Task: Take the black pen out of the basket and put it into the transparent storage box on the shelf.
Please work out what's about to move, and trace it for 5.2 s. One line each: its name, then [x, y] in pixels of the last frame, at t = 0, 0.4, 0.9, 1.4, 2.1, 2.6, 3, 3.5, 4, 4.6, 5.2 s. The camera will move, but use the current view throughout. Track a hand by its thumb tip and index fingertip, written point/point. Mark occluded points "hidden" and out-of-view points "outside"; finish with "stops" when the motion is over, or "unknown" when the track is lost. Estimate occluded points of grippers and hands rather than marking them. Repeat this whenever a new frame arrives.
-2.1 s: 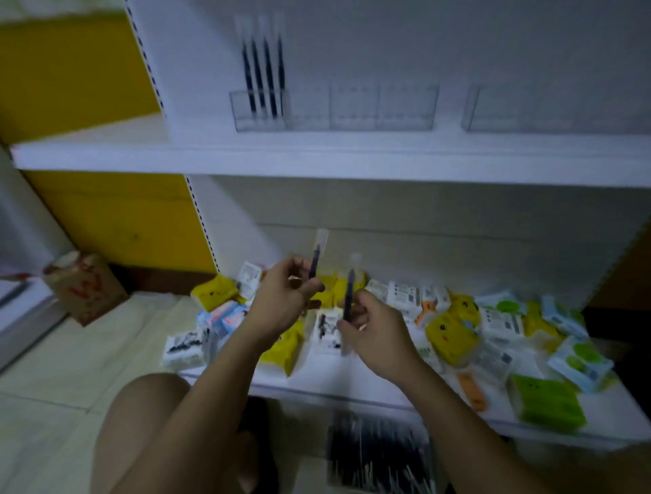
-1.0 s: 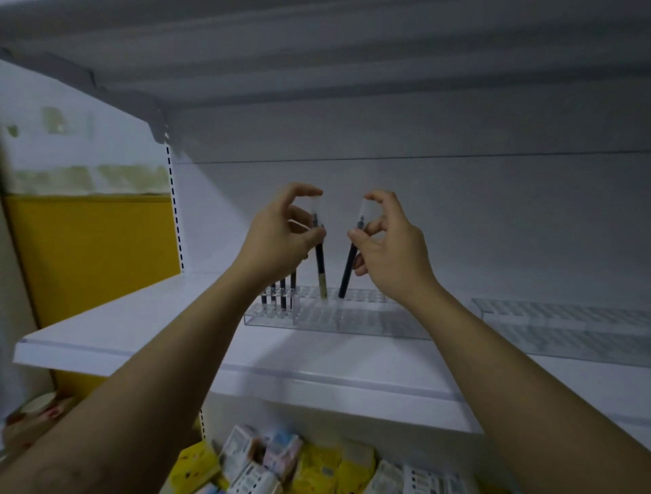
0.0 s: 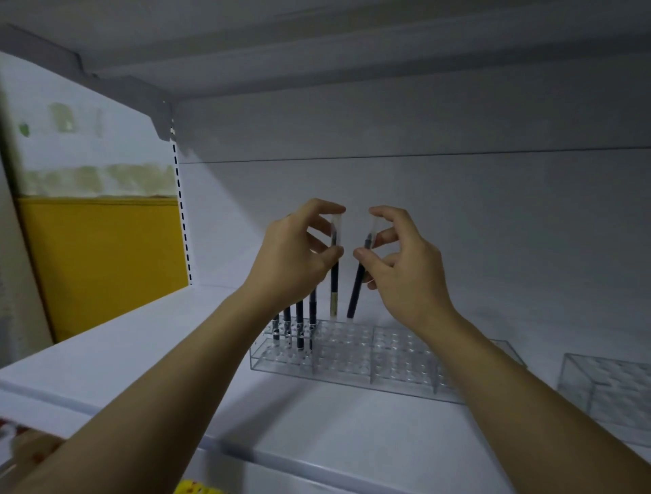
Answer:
black pen with clear cap: [335, 268] [330, 269] [327, 294] [324, 303] stops
black pen with clear cap: [360, 271] [356, 273] [342, 294] [336, 305] stops
left hand: [344, 245]/[343, 205] [337, 249]/[336, 208] [335, 275]/[336, 240] [328, 277]/[330, 244] [328, 327]/[327, 262] outside outside outside outside outside outside
right hand: [356, 246]/[369, 206] [353, 249]/[370, 210] [347, 266]/[344, 238] [344, 277]/[331, 239] [340, 323]/[353, 246] outside outside outside outside outside outside

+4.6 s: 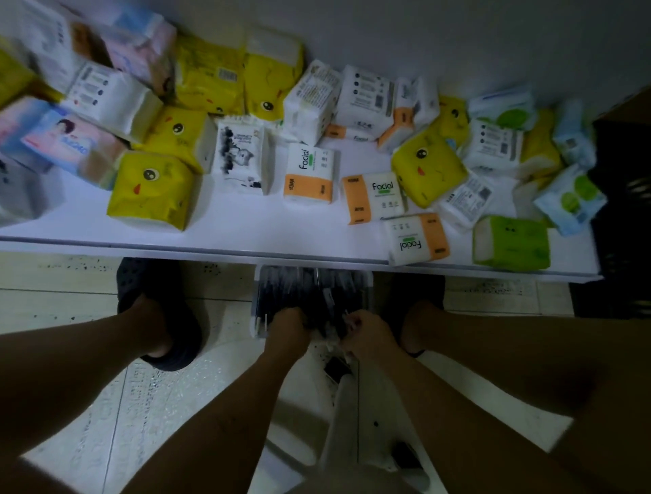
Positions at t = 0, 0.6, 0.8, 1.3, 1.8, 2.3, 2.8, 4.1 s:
black pen with clear cap: hidden [299, 272] [270, 253] hidden hidden hidden hidden hidden
black pen with clear cap: hidden [330, 298] [330, 275] hidden hidden hidden hidden hidden
left hand: [304, 328]/[305, 330] [302, 284]/[302, 297] [278, 258]/[275, 277] unknown
right hand: [341, 341]/[343, 331] [324, 315]/[334, 327] [320, 307]/[314, 285] unknown

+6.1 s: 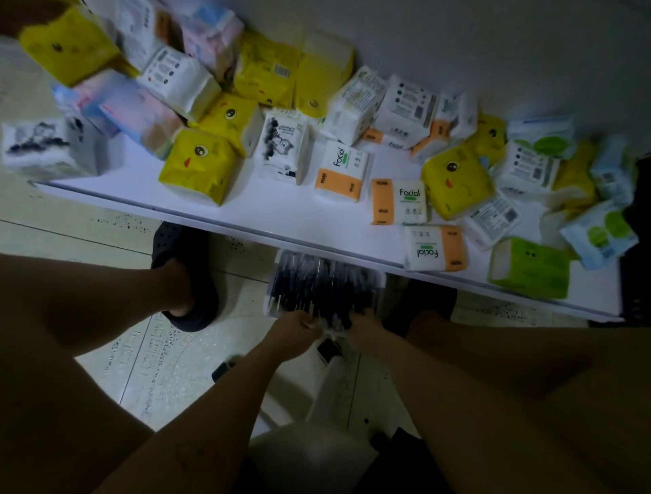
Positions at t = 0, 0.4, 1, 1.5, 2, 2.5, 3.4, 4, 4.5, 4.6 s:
black pen with clear cap: hidden hidden hidden hidden [341, 296] [341, 281] hidden hidden hidden hidden
left hand: [320, 328]/[314, 323] [290, 310]/[287, 304] [306, 323]/[288, 295] [300, 319]/[288, 303] [304, 317]/[297, 300] [323, 287]/[318, 294] unknown

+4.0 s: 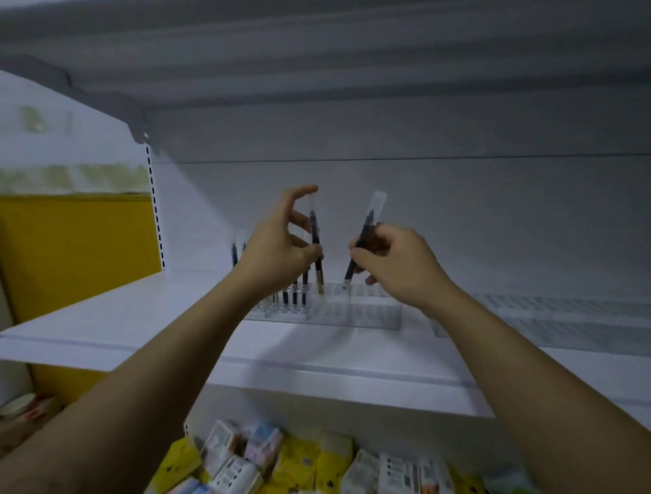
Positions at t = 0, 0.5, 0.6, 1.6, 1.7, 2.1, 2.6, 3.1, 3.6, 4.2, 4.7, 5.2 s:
black pen with clear cap: [316, 245] [318, 241] [319, 241] [314, 266] [314, 271] stops
black pen with clear cap: [362, 239] [330, 238] [332, 238] [328, 262] [325, 264] [325, 272] stops
left hand: [321, 243]/[317, 185] [323, 225]/[325, 194] [324, 225]/[325, 196] [319, 240]/[317, 219] [320, 245]/[317, 224] [314, 250]/[317, 220] [310, 270]/[307, 228] [336, 420]/[333, 351] outside outside outside outside
right hand: [351, 247]/[350, 245] [326, 240]/[336, 185] [327, 240]/[339, 186] [329, 252]/[327, 211] [329, 251]/[324, 210] [326, 268]/[324, 214] [330, 266]/[342, 215] [347, 428]/[350, 336] outside outside outside outside

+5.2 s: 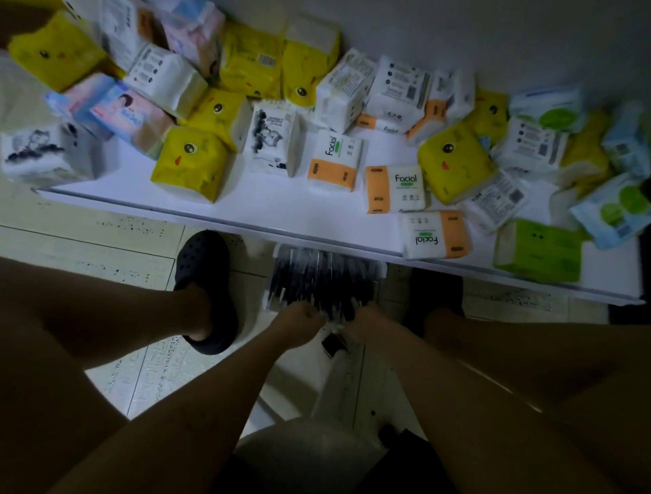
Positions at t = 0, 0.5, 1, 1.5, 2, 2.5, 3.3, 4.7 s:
black pen with clear cap: hidden hidden hidden hidden [339, 247] [381, 119] hidden hidden
black pen with clear cap: hidden hidden hidden hidden [353, 255] [415, 124] hidden hidden
left hand: [324, 318]/[321, 327] [342, 322]/[338, 311] [333, 314]/[331, 329] [346, 330]/[338, 288] [332, 291]/[338, 281] [363, 188]/[386, 183] unknown
right hand: [344, 326]/[354, 317] [348, 329]/[358, 314] [356, 333]/[358, 343] [363, 321]/[364, 319] [340, 285]/[342, 299] [375, 196]/[380, 146] unknown

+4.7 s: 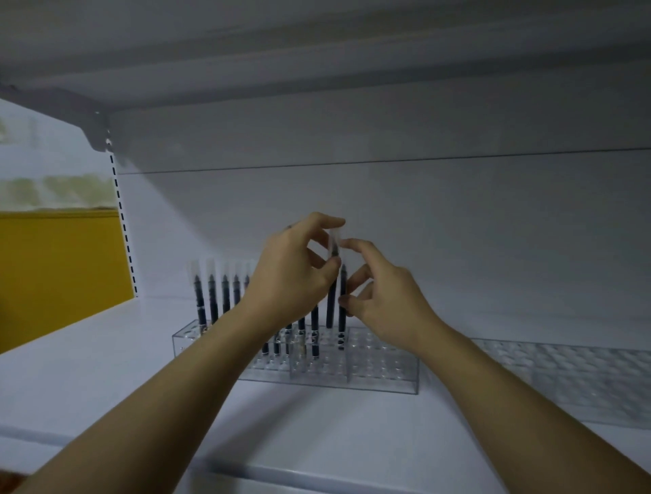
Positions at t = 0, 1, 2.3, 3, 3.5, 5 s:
black pen with clear cap: [333, 282] [328, 314] hidden hidden hidden hidden
left hand: [338, 254]/[344, 218] [331, 289]/[334, 241] outside outside outside outside
right hand: [337, 295]/[339, 235] [343, 300]/[341, 243] outside outside outside outside

